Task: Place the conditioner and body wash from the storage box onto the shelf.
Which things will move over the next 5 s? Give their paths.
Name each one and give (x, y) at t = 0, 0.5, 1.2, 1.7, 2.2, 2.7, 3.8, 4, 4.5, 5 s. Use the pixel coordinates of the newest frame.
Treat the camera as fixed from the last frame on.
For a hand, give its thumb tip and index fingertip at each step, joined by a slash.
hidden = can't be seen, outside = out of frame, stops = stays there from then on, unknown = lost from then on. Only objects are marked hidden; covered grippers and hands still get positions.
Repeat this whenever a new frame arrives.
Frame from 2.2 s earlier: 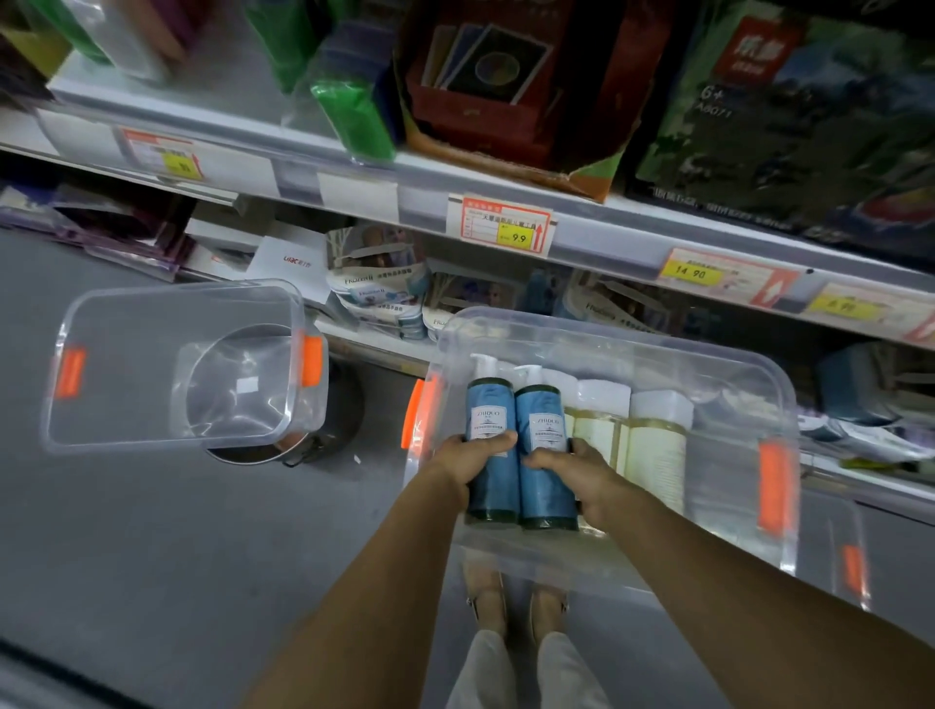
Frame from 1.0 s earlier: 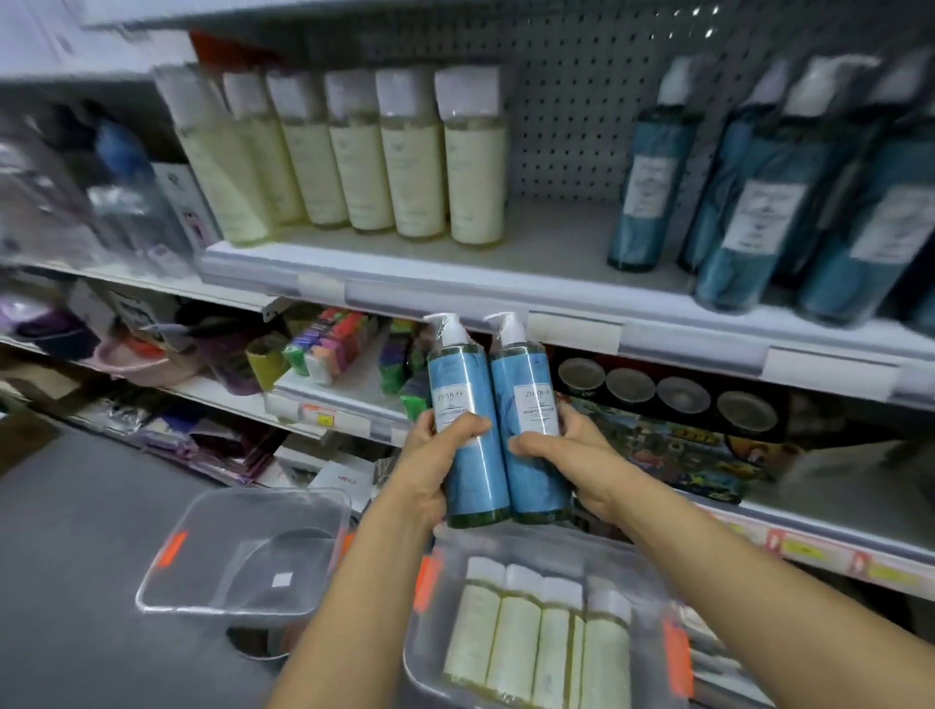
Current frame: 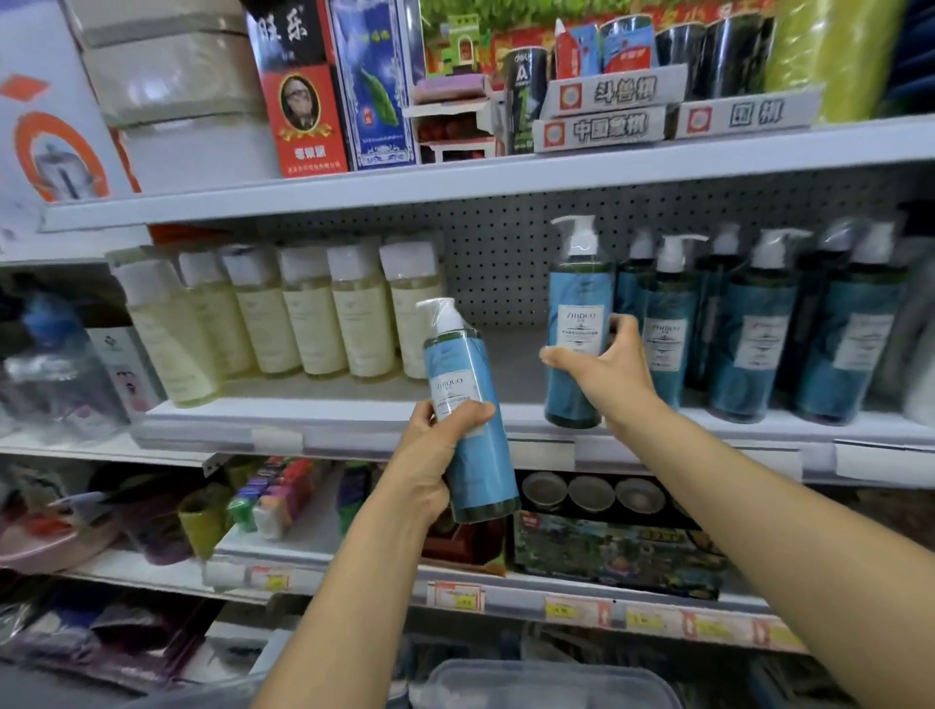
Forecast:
blue pump bottle: (467, 418) (466, 399) (499, 333) (507, 323) (521, 329) (521, 330) (516, 345) stops
left hand: (492, 409)/(471, 397) (487, 390)/(467, 378) (528, 333)/(495, 319) (539, 336)/(504, 315) (547, 348)/(512, 319) (547, 351)/(514, 328) (473, 568)/(476, 568) (466, 639)/(472, 639) outside outside
right hand: (542, 349)/(590, 320) (556, 358)/(602, 335) (555, 363)/(598, 340) (555, 365)/(597, 344) (563, 382)/(599, 359) (566, 382)/(600, 363) (554, 579)/(540, 568) (559, 657)/(547, 646) outside outside

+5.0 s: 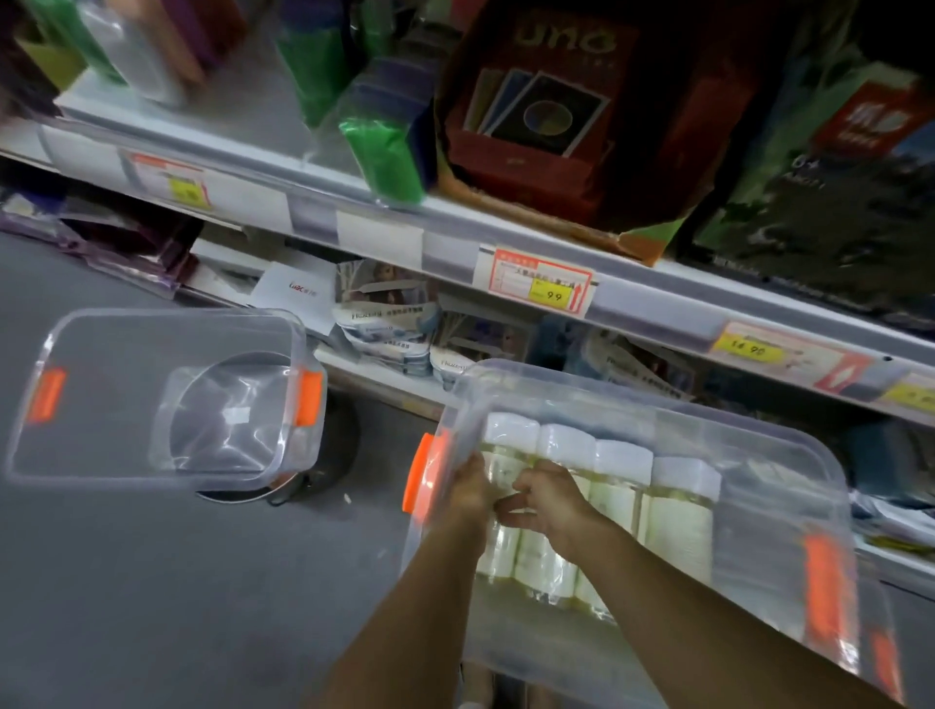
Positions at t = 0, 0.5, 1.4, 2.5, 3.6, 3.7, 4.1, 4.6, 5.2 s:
pale yellow bottle with white cap: (501, 494) (500, 498) (540, 509) hidden hidden hidden hidden hidden hidden
left hand: (466, 451)/(501, 472) (536, 492)/(523, 474) (573, 485)/(550, 447) unknown
right hand: (519, 488)/(513, 477) (546, 481)/(533, 473) (573, 419)/(544, 443) unknown

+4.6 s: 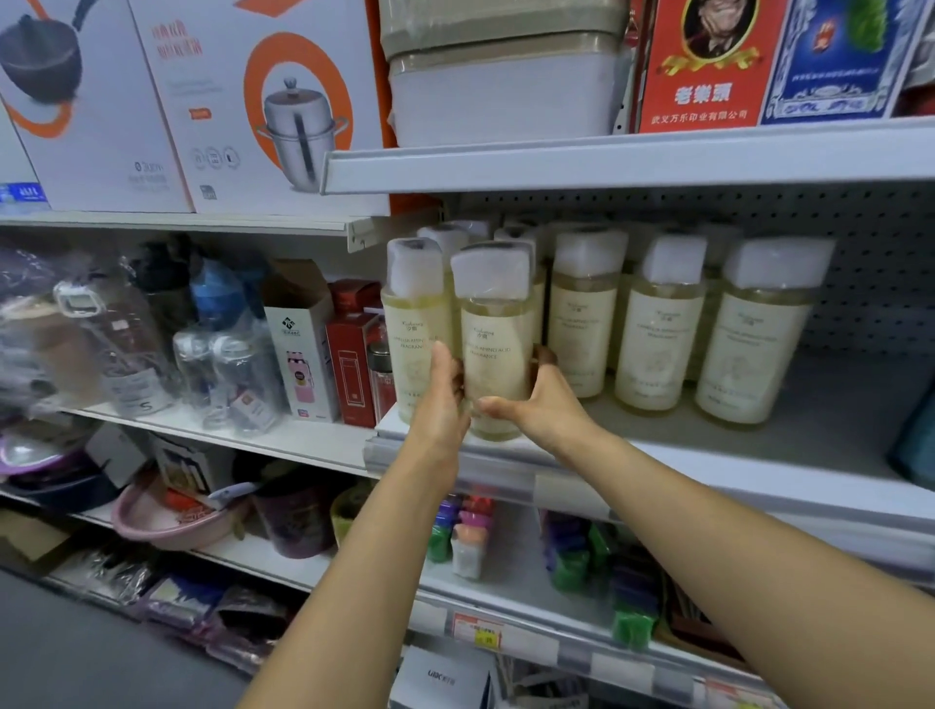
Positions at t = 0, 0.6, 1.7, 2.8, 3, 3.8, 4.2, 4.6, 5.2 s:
pale yellow bottle with white cap: hidden hidden outside outside outside outside outside (718, 497) (600, 357)
left hand: (444, 344)/(484, 353) (635, 487)/(646, 487) outside outside outside (816, 694)/outside (770, 578)/(747, 617) (655, 419)/(667, 435) (547, 288)/(592, 314)
right hand: (476, 406)/(515, 351) (716, 491)/(703, 485) outside outside outside outside outside/(755, 671) (676, 482)/(660, 448) (564, 365)/(590, 318)

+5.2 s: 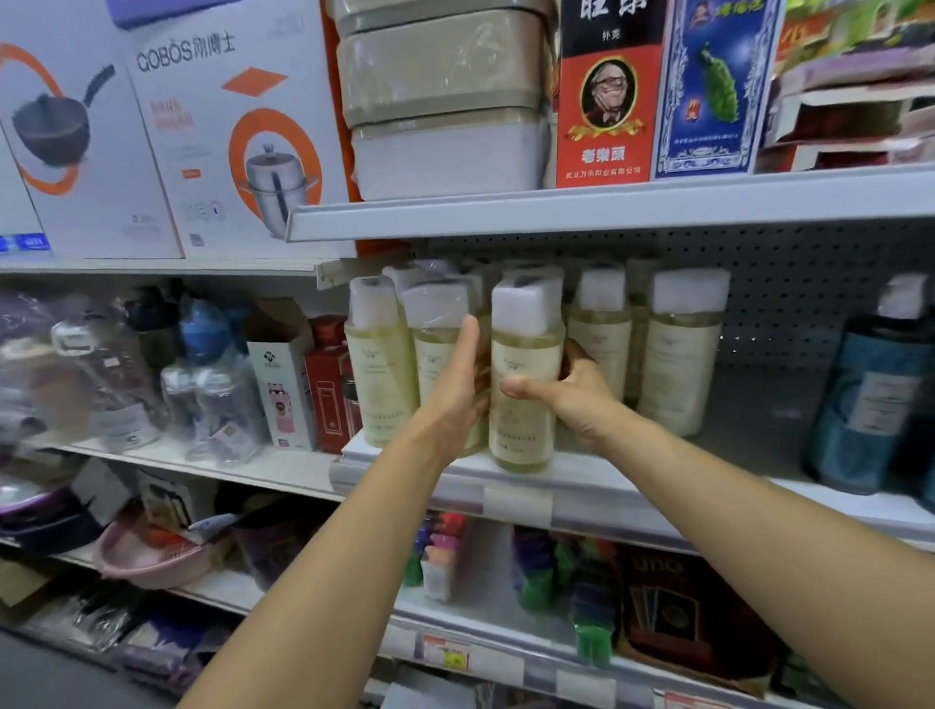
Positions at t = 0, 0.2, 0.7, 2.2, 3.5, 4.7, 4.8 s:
pale yellow bottle with white cap: outside outside outside outside outside (719, 626) (706, 574)
left hand: (477, 316)/(520, 337) (474, 327)/(517, 344) (459, 356)/(478, 375) outside outside (652, 495)/(680, 534) (642, 458)/(669, 494)
right hand: (495, 382)/(526, 342) (492, 382)/(522, 340) (516, 404)/(544, 363) outside outside (725, 706)/(662, 644) (708, 648)/(654, 591)

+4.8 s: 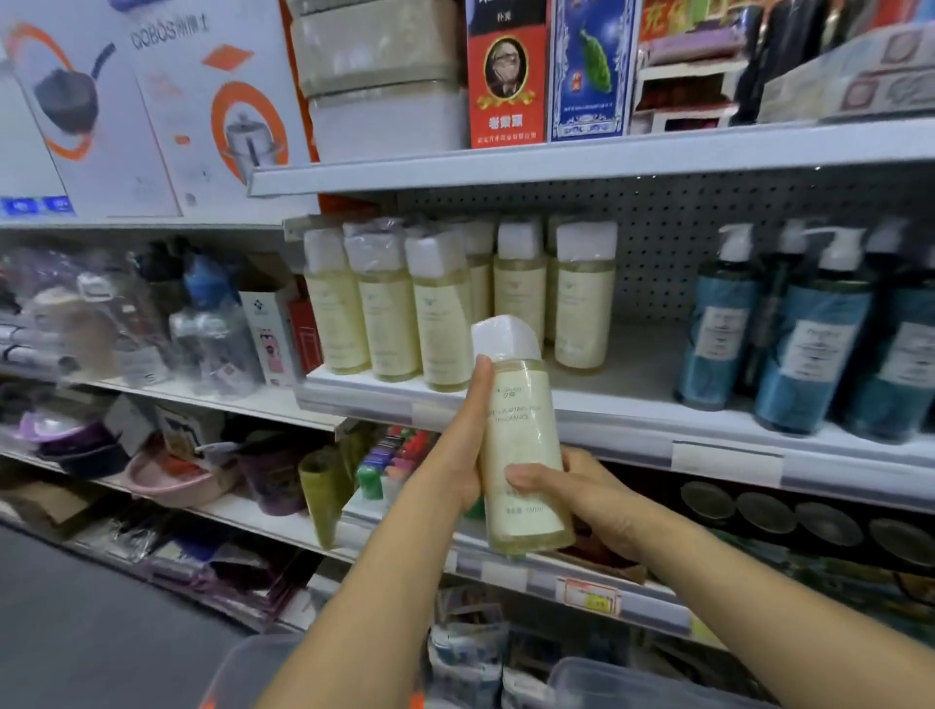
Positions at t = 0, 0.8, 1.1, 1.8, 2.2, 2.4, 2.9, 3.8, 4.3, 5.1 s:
pale yellow bottle with white cap: (520, 436) (510, 305) (513, 318) (514, 315) (505, 320) stops
pale yellow bottle with white cap: outside outside outside outside outside outside outside outside outside (651, 659)
left hand: (491, 358)/(531, 396) (447, 292)/(501, 303) (455, 302)/(498, 318) (462, 324)/(482, 340) (529, 388)/(552, 394) (594, 456)/(618, 464) (698, 687)/(721, 708) outside outside (604, 551)/(613, 589)
right hand: (507, 479)/(502, 459) (484, 349)/(508, 320) (483, 360)/(509, 327) (511, 374)/(529, 345) (601, 389)/(592, 377) (667, 462)/(656, 455) outside outside outside (667, 621)/(647, 680)

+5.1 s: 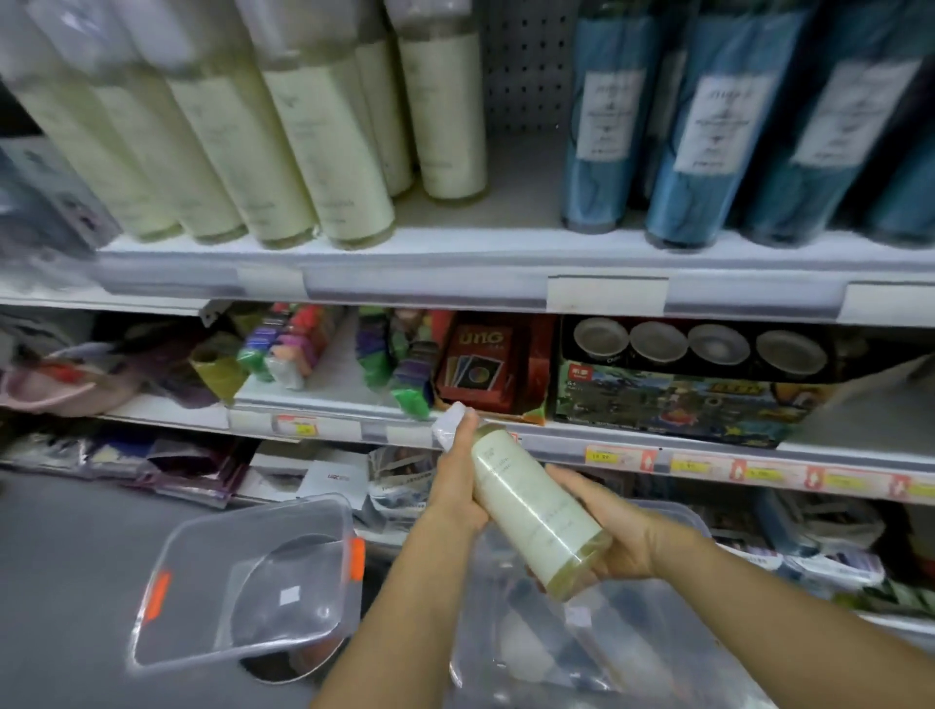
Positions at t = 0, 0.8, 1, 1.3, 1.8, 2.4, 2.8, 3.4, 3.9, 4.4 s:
pale yellow bottle with white cap: (523, 501) (472, 371) (454, 270) (431, 120) (413, 69) (433, 106) (432, 108) (422, 112) (422, 112) hidden
left hand: (485, 405)/(503, 437) (415, 205)/(423, 241) (421, 173)/(437, 194) (454, 147)/(438, 114) (432, 138)/(423, 76) (451, 183)/(423, 131) (445, 182)/(424, 140) (433, 167)/(399, 159) (832, 307)/(833, 307) outside
right hand: (540, 465)/(526, 515) (466, 436)/(475, 371) (434, 340)/(469, 292) (423, 217)/(471, 171) (394, 162)/(446, 109) (400, 202)/(440, 154) (387, 203)/(439, 158) (517, 196)/(539, 143) outside outside

